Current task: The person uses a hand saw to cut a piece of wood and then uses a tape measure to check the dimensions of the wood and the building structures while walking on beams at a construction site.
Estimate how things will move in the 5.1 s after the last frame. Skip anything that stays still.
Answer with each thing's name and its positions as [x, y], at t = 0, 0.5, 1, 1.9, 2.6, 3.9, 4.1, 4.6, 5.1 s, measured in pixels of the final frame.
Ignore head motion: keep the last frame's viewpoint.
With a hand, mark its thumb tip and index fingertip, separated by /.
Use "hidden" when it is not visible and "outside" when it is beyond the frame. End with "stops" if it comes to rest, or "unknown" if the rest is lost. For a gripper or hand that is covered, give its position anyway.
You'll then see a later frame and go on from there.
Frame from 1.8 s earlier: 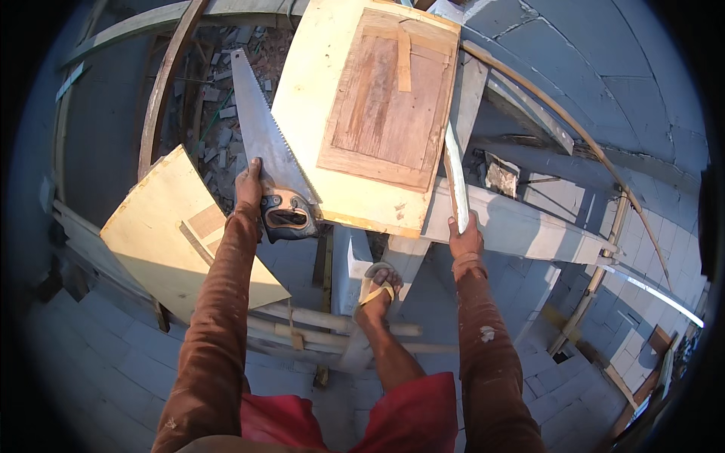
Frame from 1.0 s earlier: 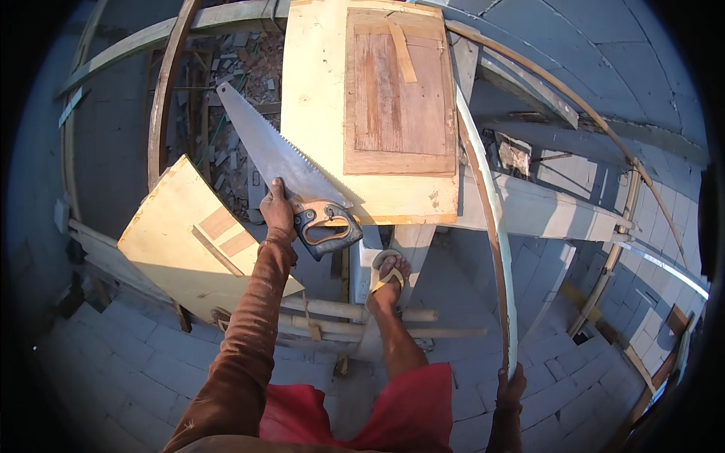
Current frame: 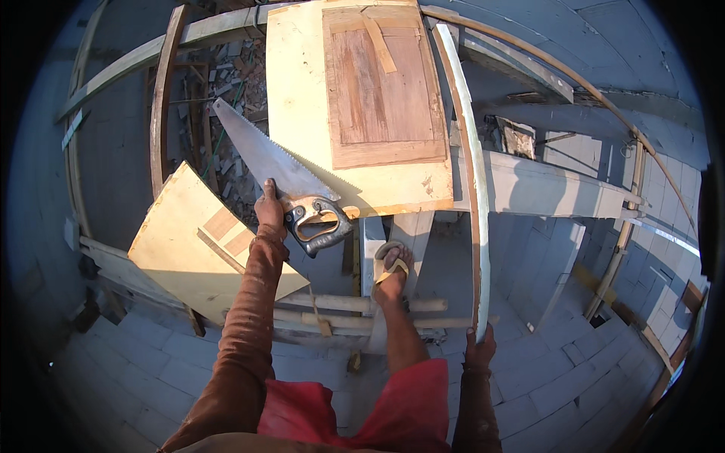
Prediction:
hand saw: [280, 179] [279, 178] [274, 175] [276, 175] [277, 171] [387, 170] [379, 118] stops
long pale-painted wooden strip: [475, 170] [458, 128] [462, 109] [422, 36] [512, 106] stops
green and orange tape measure: hidden hidden hidden hidden hidden [408, 305] [408, 305] [416, 316] [460, 390]
left hand: [269, 179]/[283, 187] [264, 178]/[278, 187] [273, 182]/[286, 185] [274, 184]/[287, 186] [277, 182]/[293, 185] [376, 143]/[351, 133] [338, 155]/[309, 137] [250, 337]/[241, 325] [414, 357]/[425, 341]
right hand: [472, 330]/[482, 322] [454, 267]/[464, 257] [461, 276]/[470, 270] [454, 109]/[477, 98] [442, 125]/[448, 125] [446, 292]/[455, 286] [417, 327]/[434, 318] [396, 310]/[416, 307] [418, 386]/[436, 354]

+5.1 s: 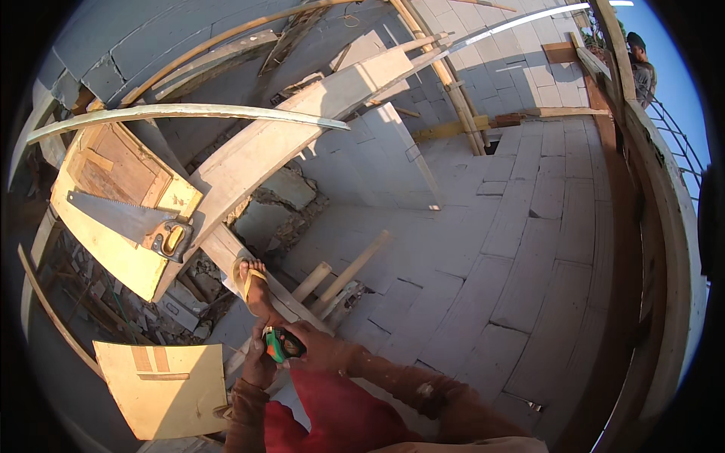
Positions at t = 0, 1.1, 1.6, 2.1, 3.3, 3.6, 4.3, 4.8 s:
green and orange tape measure: [281, 343] hidden hidden outside [638, 40] [656, 51] [641, 56] [640, 53]
left hand: [261, 341]/[272, 323] [190, 391]/[192, 397] [177, 219]/[174, 228] outside [620, 50]/[617, 56] [641, 64]/[636, 70] [626, 71]/[622, 78] [627, 71]/[603, 74]

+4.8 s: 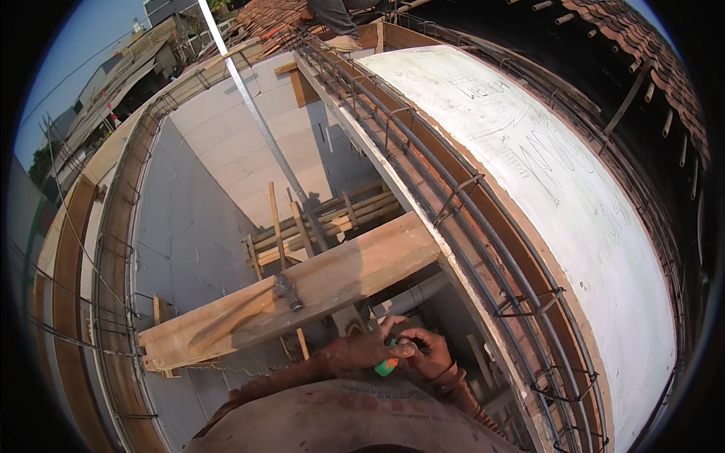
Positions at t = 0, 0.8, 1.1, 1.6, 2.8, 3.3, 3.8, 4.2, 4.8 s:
green and orange tape measure: [387, 364] [354, 369] [320, 376] [340, 392] [312, 408] [236, 427] [237, 436] [249, 435] [268, 379]
left hand: [410, 350]/[404, 323] [375, 352]/[376, 337] [344, 355]/[342, 359] [356, 371]/[362, 361] [323, 391]/[324, 395] [236, 412]/[237, 417] [233, 424]/[235, 428] [240, 423]/[242, 429] [270, 368]/[270, 373]
right hand: [402, 345]/[401, 336] [426, 317]/[438, 312] [476, 284]/[480, 277] [437, 286]/[443, 271] [440, 306]/[442, 299] [433, 320]/[435, 315] [443, 344]/[443, 341] [427, 327]/[428, 325] [376, 266]/[378, 265]

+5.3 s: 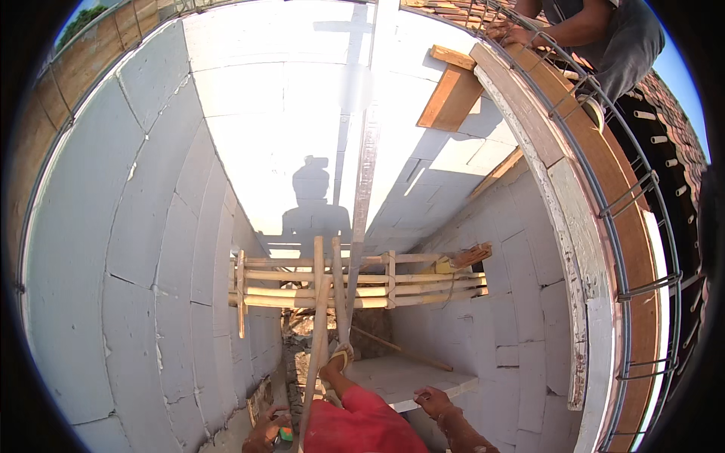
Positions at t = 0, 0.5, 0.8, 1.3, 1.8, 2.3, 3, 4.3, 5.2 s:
green and orange tape measure: [284, 434] [378, 401] [385, 387] [315, 367] [377, 301] [325, 266] [479, 156] [554, 153] [566, 151]
left hand: [288, 417]/[286, 410] [412, 383]/[390, 331] [420, 370]/[421, 313] [304, 324]/[307, 323] [419, 269]/[409, 289] [336, 242]/[334, 253] [528, 159]/[499, 190] [588, 166]/[564, 192] [574, 168]/[569, 185]
right hand: [414, 399]/[416, 393] [389, 381]/[378, 371] [413, 368]/[414, 356] [611, 232]/[610, 232] [484, 219]/[467, 224] [581, 158]/[560, 167] [613, 252]/[611, 242] [619, 314]/[622, 314] [621, 317]/[626, 316]

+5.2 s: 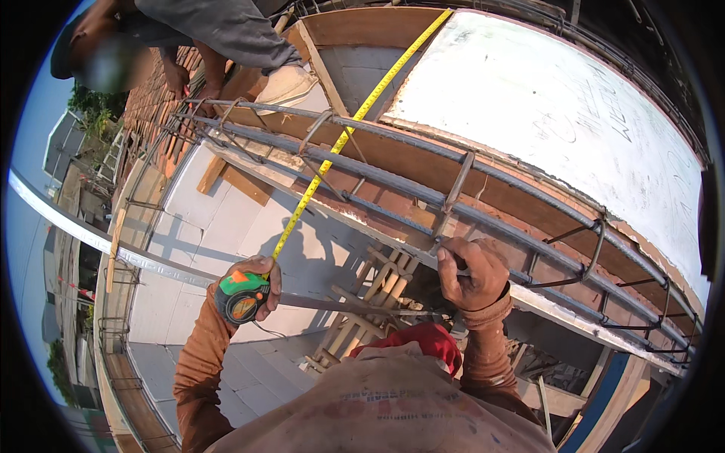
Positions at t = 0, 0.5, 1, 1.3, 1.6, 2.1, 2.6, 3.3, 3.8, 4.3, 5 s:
green and orange tape measure: [242, 294] [246, 293] [253, 295] [249, 305] [245, 293] [253, 293] [250, 295] [255, 316] [247, 415] outside [274, 433]
left hand: [268, 257]/[271, 286] [269, 259]/[276, 287] [274, 261]/[286, 282] [270, 271]/[284, 292] [268, 256]/[285, 282] [275, 254]/[291, 279] [273, 256]/[288, 281] [264, 274]/[285, 282] [244, 386]/[260, 394] [278, 438]/[284, 439] [254, 420]/[265, 421]
right hand: [451, 250]/[453, 247] [451, 253]/[455, 250] [453, 252]/[455, 250] [448, 251]/[452, 248] [451, 253]/[454, 249] [453, 240]/[455, 241] [453, 245]/[454, 244] [451, 245]/[452, 244] [435, 255]/[436, 250] [267, 240]/[265, 252] [214, 329]/[218, 327]

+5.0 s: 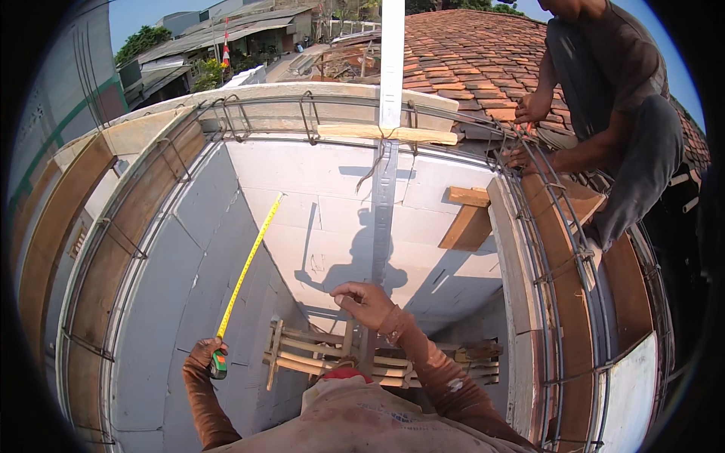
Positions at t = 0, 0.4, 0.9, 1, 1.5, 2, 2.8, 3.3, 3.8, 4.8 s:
green and orange tape measure: [219, 364] [266, 258] [379, 189] [385, 192] [400, 196] [309, 180] [409, 161] [405, 156] [404, 156] [415, 150]
left hand: [221, 338]/[225, 347] [287, 238]/[285, 253] [394, 185]/[390, 193] [400, 185]/[398, 193] [386, 183]/[391, 187] [330, 174]/[340, 174] [437, 163]/[428, 178] [433, 158]/[424, 172] [431, 156]/[420, 168] [419, 154]/[417, 158]
right hand: [341, 295]/[338, 291] [462, 228]/[460, 225] [493, 229]/[495, 228] [493, 228]/[495, 227] [486, 177]/[477, 187] [535, 177]/[526, 181] [523, 246]/[524, 247] stops

